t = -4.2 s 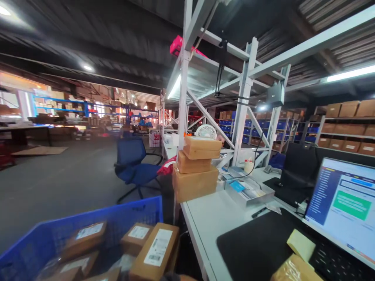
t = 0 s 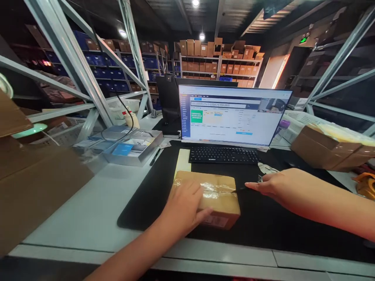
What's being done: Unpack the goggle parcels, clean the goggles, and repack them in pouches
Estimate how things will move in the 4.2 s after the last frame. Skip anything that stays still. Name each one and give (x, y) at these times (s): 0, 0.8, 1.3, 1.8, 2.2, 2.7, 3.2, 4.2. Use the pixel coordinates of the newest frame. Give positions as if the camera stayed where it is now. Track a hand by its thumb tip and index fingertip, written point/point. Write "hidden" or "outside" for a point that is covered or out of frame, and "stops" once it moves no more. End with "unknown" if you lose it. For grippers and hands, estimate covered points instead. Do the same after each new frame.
brown cardboard parcel: (208, 200) (204, 195) (205, 196) (200, 202) (207, 205) (198, 202) (204, 194) (195, 198)
black utility knife: (242, 189) (251, 176) (213, 170) (214, 167) (222, 169) (238, 192) (243, 177) (216, 216)
silver box sleeve with goggle print: hidden hidden hidden (203, 197) (203, 197) (203, 197) (207, 187) (187, 197)
left hand: (209, 206)/(204, 196) (227, 217)/(214, 195) (224, 217)/(206, 201) (212, 234)/(210, 214) (214, 217)/(214, 214) (202, 180)/(204, 174) (199, 168)/(198, 166) (181, 187)/(173, 168)
right hand: (271, 186)/(246, 185) (269, 180)/(256, 172) (223, 180)/(218, 172) (225, 176)/(219, 170) (233, 175)/(226, 170) (263, 194)/(250, 188) (266, 181)/(254, 173) (240, 239)/(215, 225)

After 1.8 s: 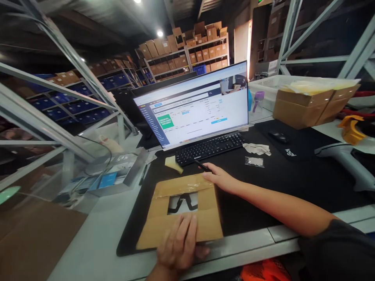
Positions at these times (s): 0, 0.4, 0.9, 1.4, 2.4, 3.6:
brown cardboard parcel: (183, 211) (186, 213) (185, 209) (187, 200) (177, 208) (175, 211)
black utility knife: (201, 165) (208, 165) (228, 182) (230, 165) (205, 219) (203, 224)
silver box sleeve with goggle print: (183, 203) (183, 203) (183, 203) (182, 195) (162, 213) (162, 209)
left hand: (202, 237)/(195, 219) (188, 226)/(193, 220) (183, 186)/(186, 179) (173, 177)/(176, 174) (157, 204)/(150, 186) (151, 206)/(147, 183)
right hand: (203, 175)/(199, 169) (209, 171)/(204, 168) (241, 181)/(228, 178) (241, 167)/(230, 161) (217, 239)/(188, 235) (220, 244)/(191, 232)

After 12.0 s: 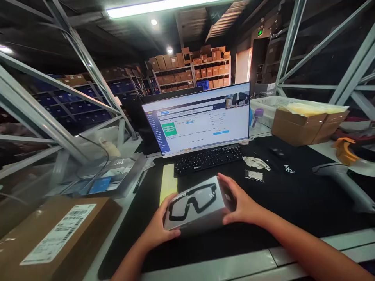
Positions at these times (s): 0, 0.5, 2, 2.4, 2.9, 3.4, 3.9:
silver box sleeve with goggle print: (196, 208) (193, 207) (161, 224) (154, 212) (144, 186) (145, 194) (145, 194)
silver inner box tray: (227, 195) (225, 196) (230, 192) (229, 190) (236, 183) (222, 233) (218, 234)
left hand: (179, 230)/(176, 194) (181, 227)/(171, 195) (140, 255)/(124, 217) (135, 242)/(115, 216) (147, 201)/(126, 175) (155, 213)/(128, 179) (204, 249)/(195, 245)
right hand: (224, 220)/(220, 176) (222, 192)/(231, 199) (253, 195)/(243, 179) (243, 200)/(240, 173) (246, 196)/(250, 171) (254, 257)/(251, 267) (238, 183)/(232, 170)

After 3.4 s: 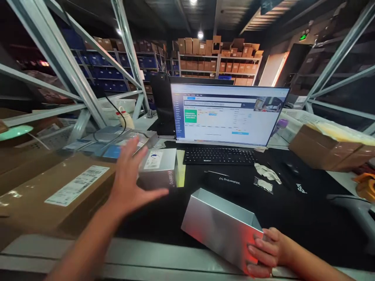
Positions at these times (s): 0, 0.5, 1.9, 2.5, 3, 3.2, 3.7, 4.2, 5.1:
silver inner box tray: (223, 228) (228, 228) (215, 219) (220, 222) (217, 195) (218, 175) (225, 174) stops
black goggle case: (227, 186) (227, 186) (227, 186) (227, 187) (251, 167) (255, 172) (218, 191) (210, 185) (213, 195)
white paper insert: hidden hidden (219, 208) (223, 224) (216, 197) hidden hidden hidden hidden
left hand: (169, 192)/(155, 153) (209, 238)/(201, 232) (205, 231)/(201, 231) (205, 231)/(200, 232) (202, 206)/(197, 209) (208, 184)/(205, 186) (222, 195)/(210, 177) (224, 191)/(198, 167) (218, 208)/(211, 192)
right hand: (249, 259)/(246, 267) (251, 186)/(247, 172) (228, 205)/(217, 185) (242, 199)/(231, 177) (261, 179)/(255, 164) (269, 184)/(259, 166) (231, 223)/(220, 206) (233, 208)/(244, 226) (226, 209)/(223, 186)

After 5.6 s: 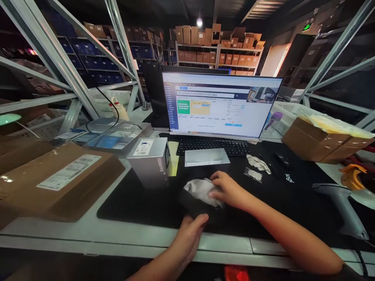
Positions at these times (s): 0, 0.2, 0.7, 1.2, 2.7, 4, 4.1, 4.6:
grey drawstring pouch: (202, 191) (202, 193) (198, 195) (227, 151) (183, 181) (197, 167) (198, 169) (185, 175)
blue mirrored goggles: hidden hidden hidden hidden hidden hidden (220, 160) (238, 153)
left hand: (209, 214)/(208, 203) (209, 215)/(209, 205) (210, 216)/(208, 203) (207, 204)/(205, 206) (182, 183)/(176, 171) (179, 167)/(183, 167) (180, 168)/(180, 169) (164, 178)/(163, 176)
right hand: (209, 196)/(211, 193) (210, 191)/(208, 184) (212, 206)/(200, 186) (229, 151)/(225, 147) (189, 205)/(183, 200) (209, 164)/(216, 163) (212, 168)/(220, 165) (245, 140)/(250, 137)

